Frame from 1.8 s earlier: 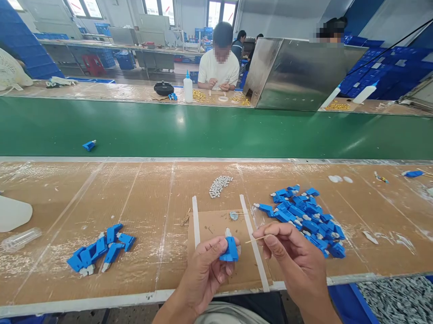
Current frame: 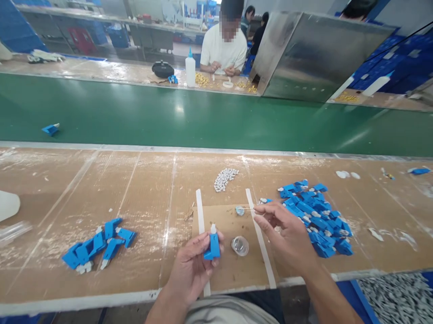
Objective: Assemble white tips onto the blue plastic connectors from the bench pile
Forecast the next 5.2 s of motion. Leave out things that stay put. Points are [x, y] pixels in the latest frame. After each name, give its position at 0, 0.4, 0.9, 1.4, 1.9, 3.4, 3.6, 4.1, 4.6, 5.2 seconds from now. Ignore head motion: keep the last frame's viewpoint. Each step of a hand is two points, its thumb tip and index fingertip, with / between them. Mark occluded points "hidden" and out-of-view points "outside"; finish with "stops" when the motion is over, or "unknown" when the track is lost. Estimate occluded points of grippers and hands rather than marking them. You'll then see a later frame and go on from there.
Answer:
blue plastic connector with white tip: [213, 245] [200, 239] [204, 239] [232, 240] [238, 246] [168, 137] stops
blue plastic connector with white tip: [265, 201] [265, 201] [265, 201] [265, 201] [265, 201] [265, 201] [269, 198] [227, 189] [215, 229] [240, 251]
thin wooden applicator stick: [249, 210] hidden hidden hidden hidden hidden hidden [250, 234] [254, 237] [260, 242]
small white plastic piece: hidden hidden [232, 172] [246, 228] [244, 237] hidden hidden hidden hidden hidden
left hand: [211, 238]/[219, 236] [193, 233]/[203, 228] [197, 231]/[206, 226] [229, 229]/[234, 227] [236, 235]/[241, 235] unknown
right hand: [255, 215]/[252, 210] [240, 172]/[235, 175] [235, 175]/[235, 178] [250, 225]/[248, 233] [248, 238]/[245, 248] [330, 232]/[320, 243] [333, 231]/[325, 243] [260, 239]/[255, 236] [243, 240]/[237, 241] [272, 237]/[270, 240]

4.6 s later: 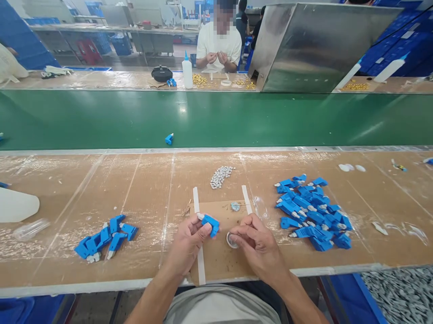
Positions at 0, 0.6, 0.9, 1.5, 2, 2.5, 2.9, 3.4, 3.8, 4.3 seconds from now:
blue plastic connector with white tip: [210, 224] [231, 244] [233, 246] [230, 245] [204, 234] [196, 231] [194, 231] [215, 232] [228, 248] [218, 248]
small white plastic piece: hidden hidden hidden hidden hidden hidden [216, 186] [236, 213] [246, 231] [236, 235]
left hand: [211, 224]/[213, 223] [230, 234]/[242, 235] [231, 236]/[243, 239] [231, 236]/[243, 238] [204, 230]/[214, 227] [200, 228]/[209, 226] [201, 227]/[210, 226] [217, 224]/[228, 223] [230, 236]/[240, 230] [230, 238]/[240, 230]
right hand: [235, 234]/[230, 235] [257, 230]/[254, 233] [254, 231]/[251, 233] [250, 239]/[244, 242] [241, 226]/[239, 221] [218, 186]/[220, 190] [219, 187]/[221, 191] [237, 213]/[234, 212] [248, 230]/[244, 232] [238, 236]/[237, 242]

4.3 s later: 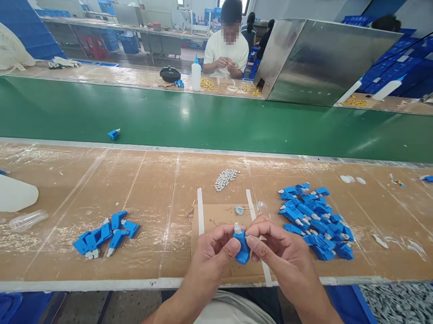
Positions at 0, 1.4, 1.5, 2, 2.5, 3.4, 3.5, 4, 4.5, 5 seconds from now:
blue plastic connector with white tip: [242, 247] [226, 114] stops
blue plastic connector with white tip: hidden hidden hidden hidden [269, 202] [218, 215] [216, 217] [218, 228] [240, 249] [241, 252]
left hand: [240, 240]/[250, 232] [255, 148]/[252, 141] [271, 183]/[268, 176] [291, 211]/[290, 208] [273, 212]/[274, 201] [224, 211]/[220, 209] [221, 214]/[219, 212] [219, 221]/[221, 223] [241, 243]/[246, 244] [242, 244]/[247, 248]
right hand: [249, 238]/[246, 244] [348, 268]/[339, 283] [348, 264]/[342, 280] [318, 251]/[315, 263] [294, 237]/[287, 242] [240, 234]/[236, 231] [238, 232]/[234, 233] [246, 237]/[242, 244] [268, 233]/[264, 231] [262, 240]/[259, 238]

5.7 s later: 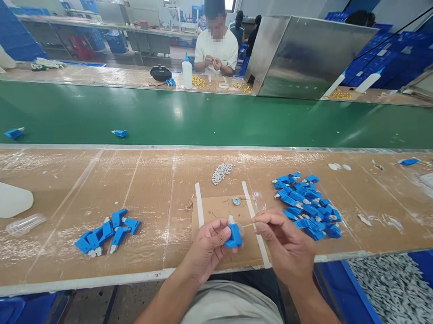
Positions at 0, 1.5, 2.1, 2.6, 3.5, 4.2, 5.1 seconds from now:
blue plastic connector with white tip: [233, 235] [210, 226] [230, 215] [233, 227] [238, 238] [248, 249] [176, 129]
small white plastic piece: hidden hidden [247, 205] [251, 218] [244, 233] hidden hidden
left hand: [233, 228]/[237, 228] [204, 223]/[206, 222] [231, 212]/[234, 206] [237, 216]/[239, 226] [239, 226]/[234, 233] [255, 239]/[245, 240] unknown
right hand: [260, 223]/[256, 223] [217, 178]/[220, 180] [250, 206]/[246, 205] [256, 220]/[252, 222] [261, 234]/[243, 236] [256, 251]/[268, 244] [325, 248]/[326, 260]

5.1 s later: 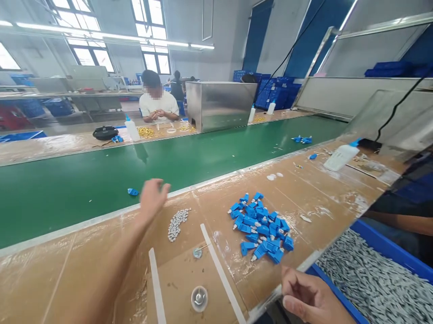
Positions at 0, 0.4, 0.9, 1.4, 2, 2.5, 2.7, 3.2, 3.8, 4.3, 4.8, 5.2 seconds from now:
blue plastic connector with white tip: [236, 208] [237, 204] [206, 204] [171, 299] [176, 304] [197, 320] [203, 323] outside [189, 310] [185, 312] [185, 302] [204, 301]
thin wooden applicator stick: hidden hidden hidden hidden hidden [208, 298] [203, 307] [201, 316] [203, 301] hidden hidden hidden
small white plastic piece: hidden hidden hidden hidden hidden hidden hidden hidden hidden hidden [184, 237] [191, 308]
right hand: [278, 294]/[289, 304] [274, 287]/[279, 292] [238, 302]/[240, 299] [201, 296]/[202, 301] [207, 307]/[200, 318] [219, 287]/[215, 286] [215, 299]/[209, 303] [211, 308]/[203, 317] [210, 296]/[207, 298] [189, 226]/[186, 229] [182, 234]/[183, 237] [191, 311]/[194, 309]

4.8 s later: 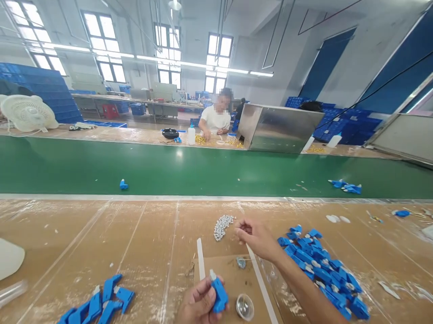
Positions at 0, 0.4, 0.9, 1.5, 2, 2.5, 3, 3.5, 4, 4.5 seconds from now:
blue plastic connector with white tip: [219, 293] [239, 302] [248, 319] [248, 321] [204, 201] [163, 180] stops
blue plastic connector with white tip: hidden hidden hidden hidden hidden [291, 231] [289, 229] [247, 248] [218, 287] [221, 288]
small white plastic piece: [236, 230] [253, 291] [257, 306] hidden hidden hidden hidden hidden hidden hidden
left hand: [218, 287]/[222, 280] [242, 298]/[249, 292] [253, 316]/[261, 314] [252, 309]/outside [221, 208]/[218, 210] [271, 222]/[268, 213] [294, 230]/[289, 227] [243, 250]/[244, 243] [216, 281]/[219, 276] [218, 281]/[220, 274]
right hand: [235, 227]/[235, 231] [256, 292]/[254, 294] [259, 307]/[257, 314] [255, 309]/[261, 314] [290, 289]/[294, 303] outside outside [278, 310]/[271, 303] [249, 291]/[245, 291] [249, 292]/[246, 296]

